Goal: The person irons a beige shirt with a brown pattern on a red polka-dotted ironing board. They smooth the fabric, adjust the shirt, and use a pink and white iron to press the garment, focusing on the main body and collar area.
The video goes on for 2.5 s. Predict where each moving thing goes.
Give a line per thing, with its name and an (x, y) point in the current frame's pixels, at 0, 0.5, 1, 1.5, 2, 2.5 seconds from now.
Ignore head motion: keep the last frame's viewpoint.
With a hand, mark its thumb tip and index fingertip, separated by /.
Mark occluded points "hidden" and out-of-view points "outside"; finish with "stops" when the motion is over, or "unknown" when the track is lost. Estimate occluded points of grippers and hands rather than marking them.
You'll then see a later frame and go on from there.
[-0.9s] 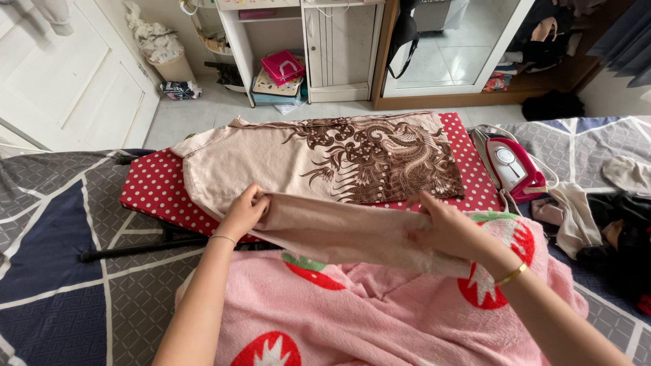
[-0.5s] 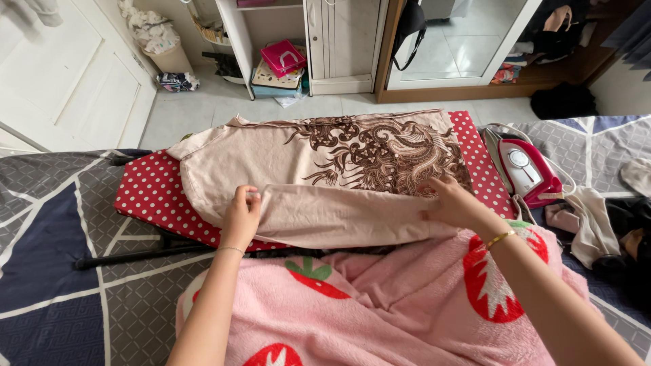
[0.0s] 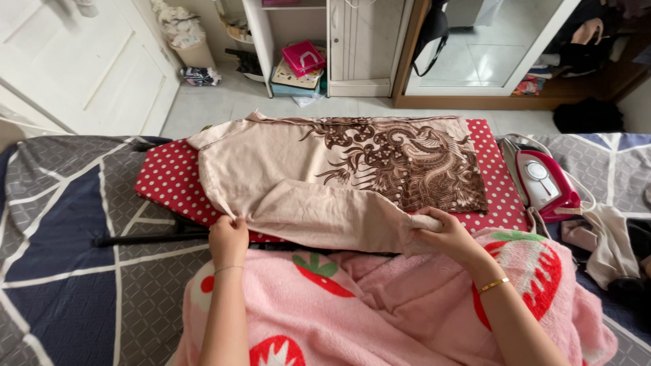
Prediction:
beige shirt with brown pattern: (334, 180) (335, 179) (323, 163) (324, 166) (330, 166) (323, 165)
pink and white iron: (544, 183) (544, 183) (544, 183) (544, 183) (544, 183) (530, 172)
left hand: (242, 217)/(236, 224) (214, 208)/(192, 218) (257, 169)/(253, 176) (269, 180)/(262, 176) (316, 215)/(305, 176) (313, 206)/(306, 194)
right hand: (415, 233)/(412, 220) (424, 219)/(425, 207) (429, 169)/(430, 160) (400, 163)/(414, 142) (397, 184)/(393, 164) (528, 163)/(538, 141)

